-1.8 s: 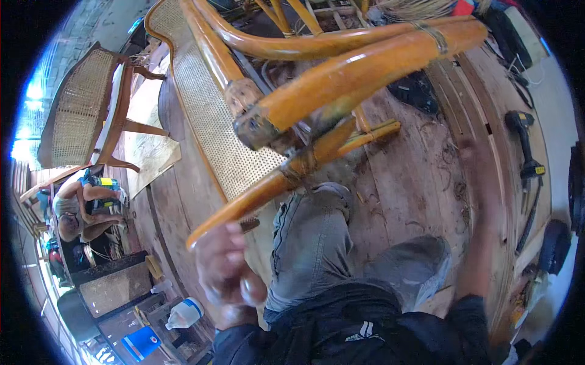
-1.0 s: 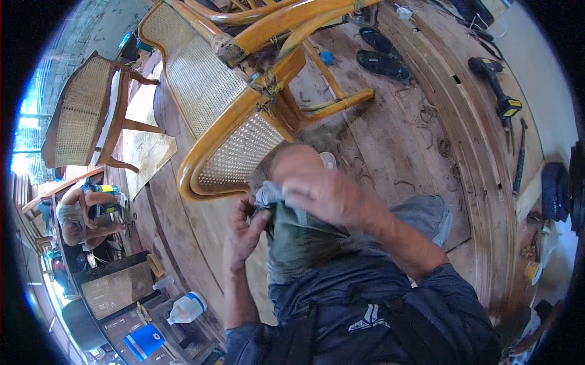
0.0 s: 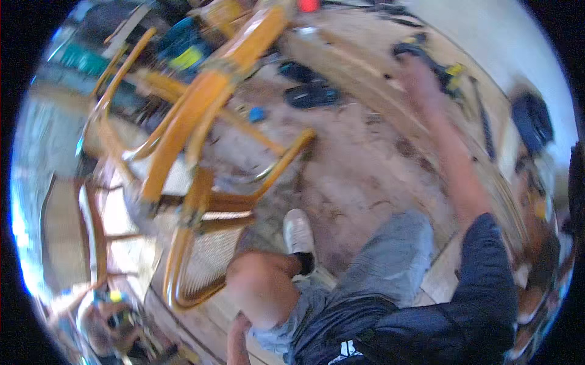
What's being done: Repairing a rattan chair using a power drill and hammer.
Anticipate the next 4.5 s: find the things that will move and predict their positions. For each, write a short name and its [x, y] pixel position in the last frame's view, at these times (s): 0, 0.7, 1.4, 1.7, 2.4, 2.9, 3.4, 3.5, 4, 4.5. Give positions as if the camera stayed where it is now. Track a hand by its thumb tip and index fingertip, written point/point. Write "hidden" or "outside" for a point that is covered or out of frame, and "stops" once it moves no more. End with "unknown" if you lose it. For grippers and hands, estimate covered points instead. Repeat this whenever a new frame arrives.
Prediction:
black and yellow cordless drill: [431, 66] [438, 61] [369, 219] [331, 271] [316, 284] [321, 278] [308, 285] [315, 283] [325, 278] [330, 280]
left hand: [253, 312]/[251, 307] [253, 294]/[254, 293] [284, 216]/[336, 194] [273, 298]/[320, 235] [267, 314]/[313, 265] [264, 312]/[308, 264] [276, 335]/[308, 264] [279, 333]/[319, 268] [287, 330]/[315, 268] [288, 333]/[313, 273]
right hand: [399, 72]/[404, 65] [434, 64]/[437, 56] [364, 245]/[365, 235] [338, 281]/[336, 269] [333, 287]/[329, 277] [338, 278]/[339, 273] [327, 295]/[319, 277] [330, 294]/[322, 278] [339, 285]/[334, 273] [346, 283]/[343, 274]

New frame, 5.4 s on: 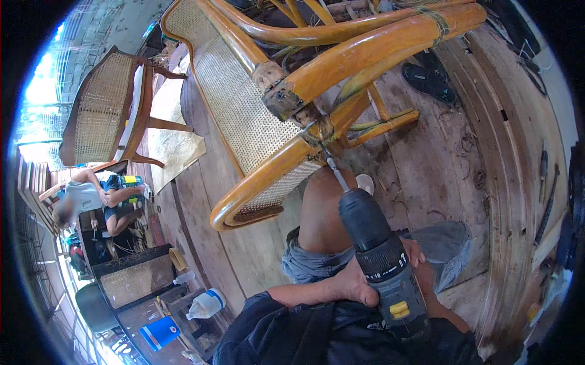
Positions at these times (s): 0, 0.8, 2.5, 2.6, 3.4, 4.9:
black and yellow cordless drill: [385, 265] [379, 261] [395, 246] [401, 249] [439, 247] [391, 242]
orange rattan bench with woven cane: [274, 102] [274, 102] [274, 102] [274, 102] [270, 77] [275, 99]
left hand: [351, 309]/[407, 259] [350, 301]/[401, 258] [364, 289]/[398, 233] [371, 295]/[395, 232] [284, 123]/[298, 113] [360, 259]/[386, 226]
right hand: [386, 272]/[386, 254] [382, 267]/[384, 251] [388, 258]/[392, 248] [390, 259]/[394, 249] [413, 264]/[417, 256] [387, 263]/[398, 253]

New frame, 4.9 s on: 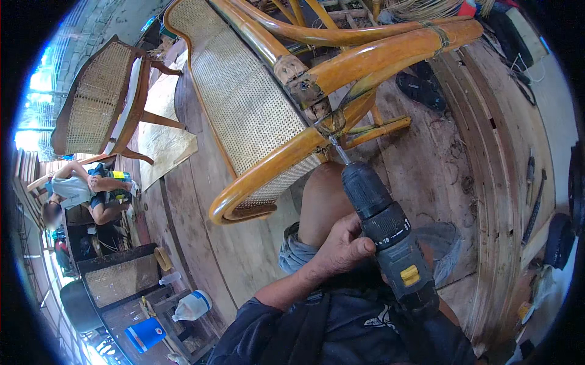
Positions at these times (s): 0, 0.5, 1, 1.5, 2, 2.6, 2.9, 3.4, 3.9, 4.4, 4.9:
black and yellow cordless drill: [389, 235] [383, 250] [386, 249] [386, 251] [382, 249] [390, 245] [389, 244] [387, 246] [387, 240] [393, 241] [408, 246]
orange rattan bench with woven cane: [283, 96] [283, 96] [283, 96] [289, 98] [291, 93] [292, 87] stops
left hand: [367, 246]/[385, 218] [358, 243]/[364, 218] [237, 32]/[246, 29] [251, 11]/[258, 16] [252, 15]/[260, 18] stops
right hand: [383, 258]/[393, 249] [383, 263]/[387, 241] [380, 276]/[387, 242] [379, 272]/[386, 243] [383, 266]/[391, 240] [388, 263]/[394, 240] [387, 261]/[393, 239] [384, 262]/[390, 236] [388, 255]/[394, 233] [389, 263]/[394, 242] [390, 262]/[397, 242]

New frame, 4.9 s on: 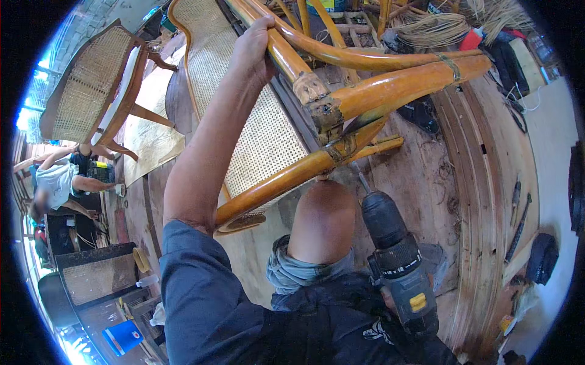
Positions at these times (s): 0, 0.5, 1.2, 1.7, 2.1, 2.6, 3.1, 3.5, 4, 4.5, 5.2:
black and yellow cordless drill: [399, 265] [429, 262] [473, 264] [460, 260] [456, 238] [458, 248] [454, 259] [463, 275] [467, 279] [511, 245] [511, 167]
orange rattan bench with woven cane: [297, 99] [287, 102] [291, 81] [291, 81] [291, 81] [281, 89] [274, 85] [275, 83] [274, 78] [275, 76] [269, 97]
left hand: [272, 17]/[278, 25] [267, 15]/[269, 25] [409, 264]/[415, 243] [396, 261]/[404, 241] [437, 267]/[440, 242] [327, 185]/[300, 157] [330, 149]/[297, 151] [285, 184]/[257, 176] [276, 181]/[250, 174] [261, 183]/[245, 175] [280, 197]/[260, 177]
right hand: [381, 280]/[388, 260] [393, 276]/[397, 259] [423, 259]/[451, 241] [416, 263]/[445, 240] [437, 245]/[433, 232] [443, 251]/[436, 256] [441, 258]/[439, 254] [453, 273]/[448, 268] [457, 277]/[453, 271] [489, 248]/[503, 239] [510, 174]/[523, 158]

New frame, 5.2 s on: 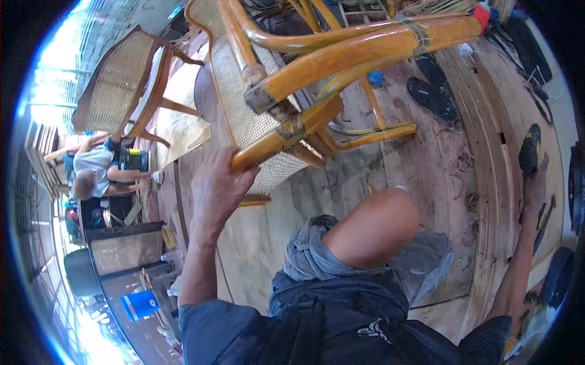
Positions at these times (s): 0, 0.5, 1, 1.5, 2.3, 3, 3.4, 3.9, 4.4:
black and yellow cordless drill: [531, 160] [522, 182] [518, 196] [519, 205] [516, 210] [538, 144] [537, 145] [540, 121] [540, 121]
orange rattan bench with woven cane: [274, 87] [272, 79] [276, 76] [282, 71] [282, 71] [282, 71] [282, 71] [282, 71] [265, 56]
left hand: [257, 173]/[240, 156] [292, 152]/[257, 134] [291, 150]/[259, 133] [313, 183]/[300, 183] [346, 193]/[334, 179] [449, 219]/[445, 198] [448, 217]/[434, 213] [394, 74]/[368, 60] [270, 64]/[272, 96]
right hand: [531, 168]/[545, 149] [515, 187]/[533, 173] [511, 199]/[537, 189] [507, 212]/[524, 201] [504, 213]/[529, 204] [532, 149]/[546, 138] [530, 148]/[544, 141] [499, 51]/[481, 56] [459, 38]/[455, 51]

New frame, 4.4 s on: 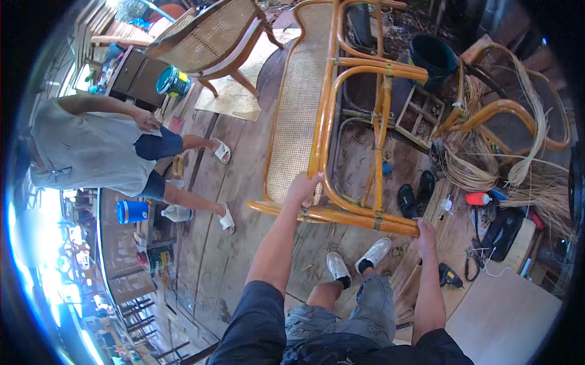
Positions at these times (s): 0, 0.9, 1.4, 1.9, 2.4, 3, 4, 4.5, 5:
orange rattan bench with woven cane: [329, 119] [304, 158] [314, 132] [315, 122] [309, 136] [307, 137] [316, 145] stops
left hand: [322, 175]/[313, 182] [254, 193]/[245, 195] [243, 199]/[239, 196] [264, 181]/[251, 168] [246, 187]/[237, 173] [358, 160]/[355, 167] [367, 152]/[367, 158] stops
right hand: [421, 219]/[414, 221] [332, 272]/[333, 274] [414, 246]/[418, 243] [415, 163]/[416, 165] [385, 165]/[389, 162] [398, 164]/[400, 171] [381, 162]/[384, 168] [380, 163]/[380, 164] [380, 170]/[379, 166]

